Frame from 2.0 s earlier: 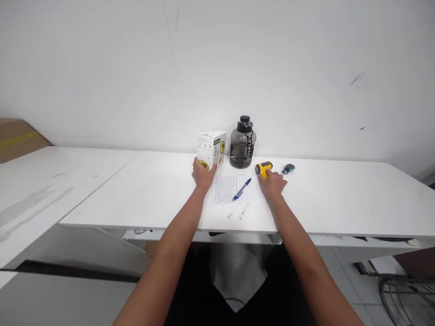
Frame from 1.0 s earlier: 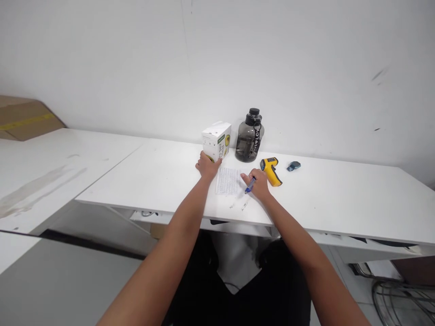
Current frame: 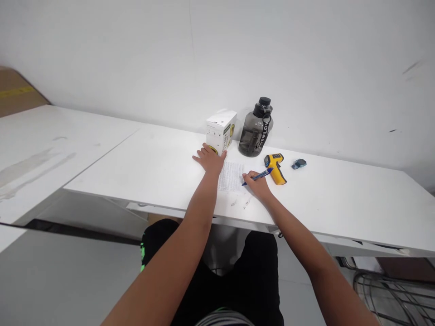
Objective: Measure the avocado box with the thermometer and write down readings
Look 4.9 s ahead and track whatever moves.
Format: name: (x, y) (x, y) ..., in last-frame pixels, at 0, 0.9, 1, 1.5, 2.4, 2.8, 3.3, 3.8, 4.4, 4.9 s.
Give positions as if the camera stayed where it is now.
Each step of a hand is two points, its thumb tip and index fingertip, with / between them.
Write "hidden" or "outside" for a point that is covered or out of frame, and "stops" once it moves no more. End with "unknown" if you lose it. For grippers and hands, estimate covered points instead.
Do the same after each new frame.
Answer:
blue pen: (258, 177) (259, 176) (259, 175) (259, 176) (258, 175) (261, 175) (261, 175) (261, 176) (248, 179) (239, 170)
right hand: (243, 174)/(250, 182) (242, 175)/(252, 183) (243, 175)/(252, 183) (244, 174)/(252, 182) (244, 175)/(252, 182) (247, 167)/(249, 179) (249, 164)/(244, 174) (247, 165)/(243, 174) (248, 171)/(249, 164) (251, 172)/(250, 163)

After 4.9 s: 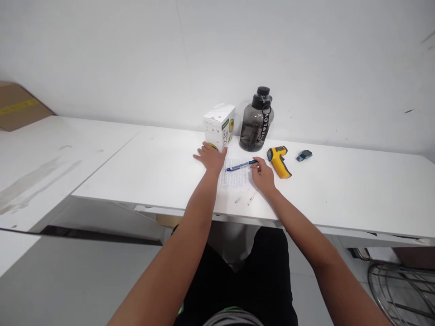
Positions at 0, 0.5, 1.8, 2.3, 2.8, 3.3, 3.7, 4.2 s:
white avocado box: (220, 126) (220, 126) (220, 126) (219, 125) (207, 125) (196, 122) (200, 115) (242, 123)
yellow infrared thermometer: (278, 159) (278, 159) (278, 159) (278, 159) (278, 159) (276, 155) (288, 146) (276, 144)
blue pen: (241, 166) (241, 163) (240, 161) (245, 158) stops
left hand: (224, 147)/(204, 142) (224, 147)/(203, 142) (225, 147)/(204, 142) (224, 147)/(209, 143) (215, 138)/(203, 144) (200, 134)/(194, 141) (201, 132)/(194, 138) (233, 143)/(216, 136)
right hand: (253, 167)/(251, 158) (254, 167)/(251, 157) (251, 169)/(248, 158) (254, 165)/(254, 157) (245, 166)/(247, 156) (269, 161)/(278, 154) (283, 148)/(286, 147) (267, 152)/(280, 139)

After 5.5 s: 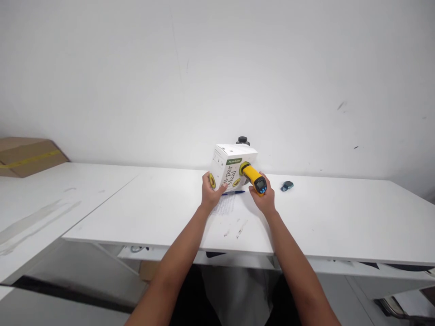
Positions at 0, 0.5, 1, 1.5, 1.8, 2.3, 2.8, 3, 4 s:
yellow infrared thermometer: (254, 177) (255, 178) (254, 178) (255, 177) (255, 178) (255, 178) (267, 175) (267, 174) (262, 176)
right hand: (250, 187)/(258, 173) (251, 187)/(258, 173) (251, 187)/(257, 173) (252, 188)/(257, 175) (251, 188)/(258, 175) (251, 188)/(258, 175) (259, 179)/(267, 175) (259, 181)/(270, 173) (257, 183)/(268, 172)

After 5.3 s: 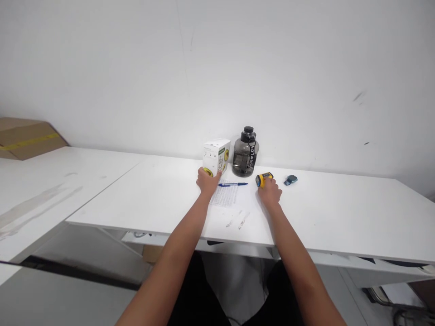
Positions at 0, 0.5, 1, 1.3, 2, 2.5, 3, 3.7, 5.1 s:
blue pen: (233, 184) (233, 184) (228, 194) (233, 188) (224, 202) (227, 201) (232, 201) (237, 200) (229, 193)
right hand: (262, 188)/(264, 179) (242, 189)/(239, 177) (240, 193)/(236, 191) (242, 186)/(246, 189) (236, 195)/(241, 203) (236, 195)/(242, 204) (237, 196)/(243, 204) (237, 195)/(243, 203) (242, 189)/(243, 182)

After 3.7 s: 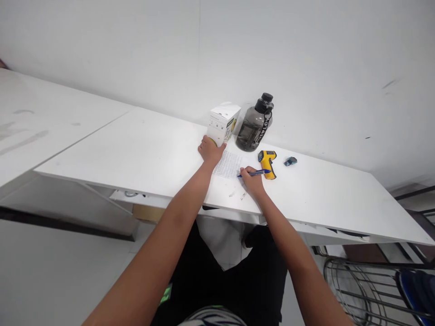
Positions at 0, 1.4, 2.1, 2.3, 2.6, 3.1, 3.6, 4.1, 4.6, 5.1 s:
white avocado box: (224, 123) (222, 123) (214, 126) (214, 121) (232, 119) (246, 128) (247, 133) (248, 133) (218, 126) (221, 123)
yellow infrared thermometer: (267, 162) (267, 162) (265, 157) (283, 145) (273, 152) (262, 152) (264, 153) (264, 153) (276, 151) (274, 150)
blue pen: (254, 173) (233, 166) stops
left hand: (224, 145)/(209, 136) (222, 144)/(207, 136) (215, 133)/(204, 132) (212, 130)/(204, 129) (222, 133)/(214, 125) (233, 144)/(222, 126) (234, 147)/(221, 125) (235, 147)/(222, 127) (220, 136)/(202, 127) (222, 141)/(207, 131)
right hand: (241, 168)/(245, 177) (244, 164)/(245, 157) (258, 163)/(264, 161) (269, 154)/(279, 151) (260, 155)/(265, 153) (254, 158)/(257, 158) (257, 160)/(260, 157) (256, 159)/(261, 158) (265, 153)/(267, 154) (263, 151)/(265, 154)

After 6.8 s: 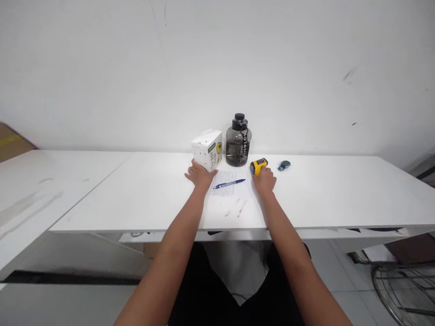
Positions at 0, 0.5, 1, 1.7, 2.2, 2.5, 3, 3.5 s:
blue pen: (229, 183) (226, 183) (251, 186) (244, 183) stops
right hand: (254, 175)/(260, 168) (239, 184)/(238, 184) (234, 177)/(238, 180) (231, 184)/(238, 191) stops

